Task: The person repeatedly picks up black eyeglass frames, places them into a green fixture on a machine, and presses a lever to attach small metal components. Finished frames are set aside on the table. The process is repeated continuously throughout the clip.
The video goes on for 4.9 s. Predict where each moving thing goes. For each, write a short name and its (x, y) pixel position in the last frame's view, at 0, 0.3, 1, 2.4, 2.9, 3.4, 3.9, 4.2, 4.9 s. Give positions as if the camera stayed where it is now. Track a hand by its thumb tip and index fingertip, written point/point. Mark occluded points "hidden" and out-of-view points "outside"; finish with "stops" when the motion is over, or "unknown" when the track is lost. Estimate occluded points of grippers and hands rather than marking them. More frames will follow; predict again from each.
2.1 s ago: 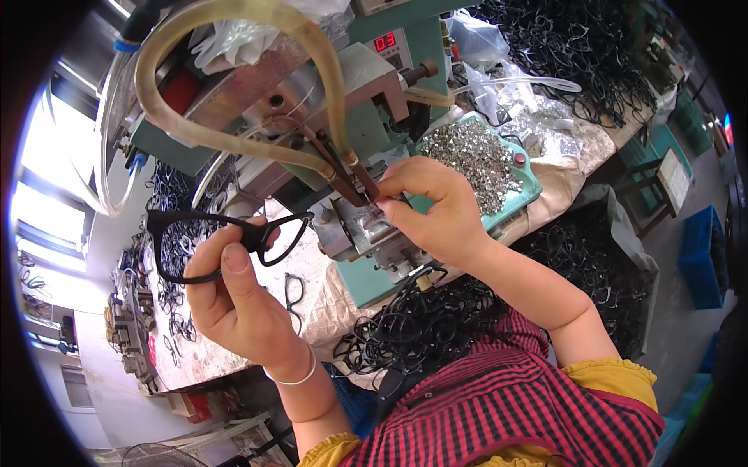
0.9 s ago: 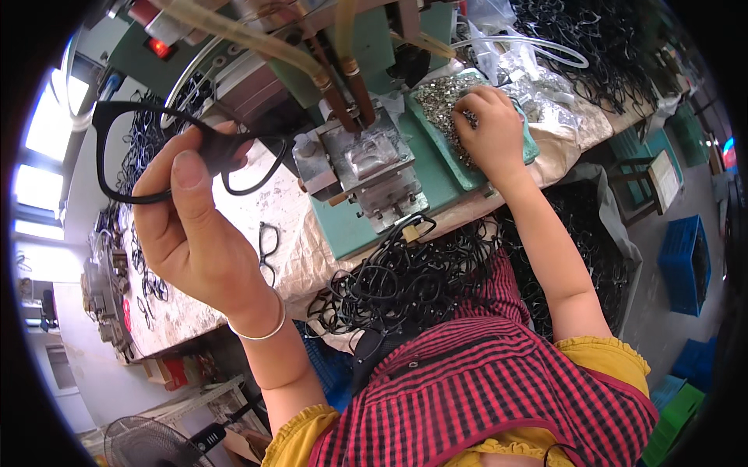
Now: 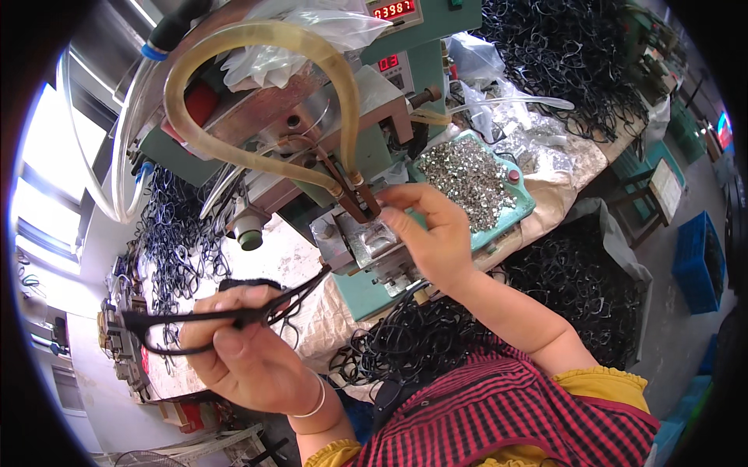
black eyeglass frame: (228, 318) (238, 250) (400, 295) (405, 292) (405, 292) hidden hidden hidden hidden
black eyeglass frame: (295, 316) (295, 316) (295, 316) (229, 297) (275, 281) (362, 309) (406, 289) stops
left hand: (219, 349)/(223, 318) (227, 267)/(230, 240) (399, 302)/(398, 291) (228, 295)/(232, 298) (261, 284)/(265, 274) (364, 297)/(366, 287) (412, 296)/(416, 285) (323, 237)/(269, 222) (336, 217)/(290, 205)
right hand: (388, 211)/(390, 192) (404, 199)/(398, 180) (432, 204)/(427, 156) (496, 205)/(492, 194) (395, 215)/(397, 174) (413, 220)/(403, 185) (479, 173)/(479, 166) (486, 163)/(483, 155) (497, 193)/(493, 183)

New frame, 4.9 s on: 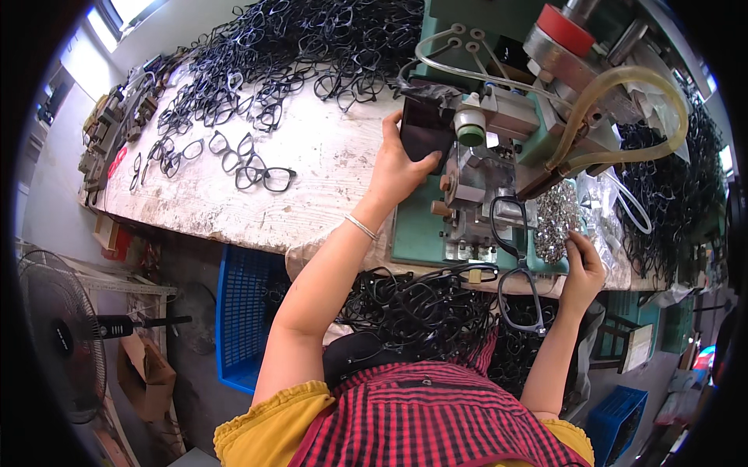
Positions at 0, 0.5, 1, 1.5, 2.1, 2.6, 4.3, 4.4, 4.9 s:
left hand: (438, 155)/(404, 112) (426, 153)/(395, 119) (425, 158)/(395, 114) (428, 152)/(401, 116) (432, 154)/(403, 116) (431, 154)/(404, 116) (466, 161)/(437, 117) (453, 161)/(423, 117) (395, 153)/(355, 109)
right hand: (569, 243)/(571, 233) (527, 192)/(555, 162) (533, 236)/(562, 171) (558, 241)/(567, 237) (574, 216)/(577, 217) (588, 236)/(587, 229) (596, 222)/(598, 212) (590, 224)/(593, 213) (577, 240)/(583, 233)

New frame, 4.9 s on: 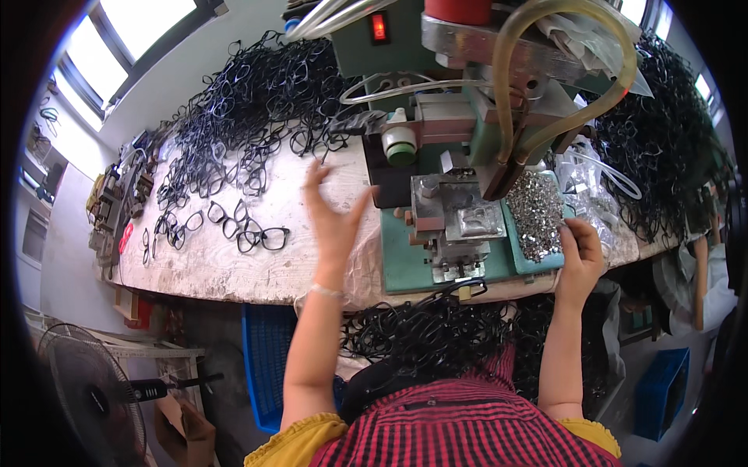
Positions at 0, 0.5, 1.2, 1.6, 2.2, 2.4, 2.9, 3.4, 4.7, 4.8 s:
black eyeglass frame: (263, 238) (258, 220) (475, 275) (469, 276) (469, 276) (469, 276) (469, 276) hidden hidden hidden
black eyeglass frame: (226, 218) (226, 218) (226, 218) (226, 218) (206, 219) (243, 216) (304, 228) (352, 161) (481, 272) (481, 272)
left hand: (368, 195)/(322, 163) (263, 219)/(265, 212) (484, 242)/(503, 251) (479, 245)/(500, 256) (243, 199)/(226, 205) (263, 210)/(254, 216) (318, 205)/(309, 205) (342, 176)/(349, 158) (405, 183)/(369, 157) (407, 183)/(368, 160)
right hand: (563, 230)/(567, 222) (558, 227)/(560, 221) (563, 207)/(563, 201) (509, 205)/(510, 200) (540, 195)/(544, 189) (550, 219)/(554, 214) (496, 205)/(506, 180) (483, 221)/(500, 175) (545, 202)/(544, 192) (541, 198)/(542, 187)

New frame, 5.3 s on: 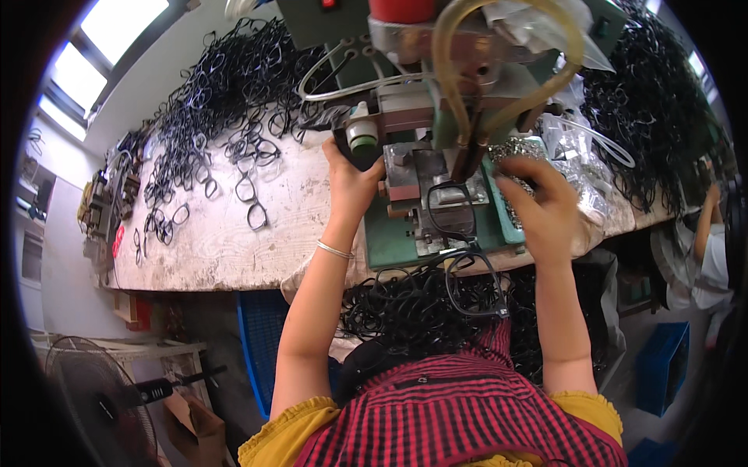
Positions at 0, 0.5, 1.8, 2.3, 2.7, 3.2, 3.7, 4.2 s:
black eyeglass frame: (251, 201) (253, 174) (476, 245) (468, 247) (468, 247) (468, 247) hidden hidden
clear eyeglass frame: (269, 169) (269, 169) (269, 169) (269, 169) (275, 167) (270, 162) (282, 146) (467, 248)
small bunch of black eyeglass frames: (251, 148) (251, 148) (251, 148) (251, 148) (255, 147) (307, 181) stops
left hand: (384, 156)/(344, 134) (275, 167)/(250, 152) (472, 262)/(488, 246) (307, 237)/(302, 217) (272, 176)/(278, 158) (271, 172)/(275, 165) (282, 109)/(309, 106) (478, 219)/(484, 244)
right hand: (506, 187)/(509, 166) (472, 171)/(489, 129) (519, 185)/(521, 178) (541, 192)/(541, 184) (546, 201)/(548, 193) (492, 170)/(508, 137) (468, 180)/(492, 130) (525, 191)/(529, 182)

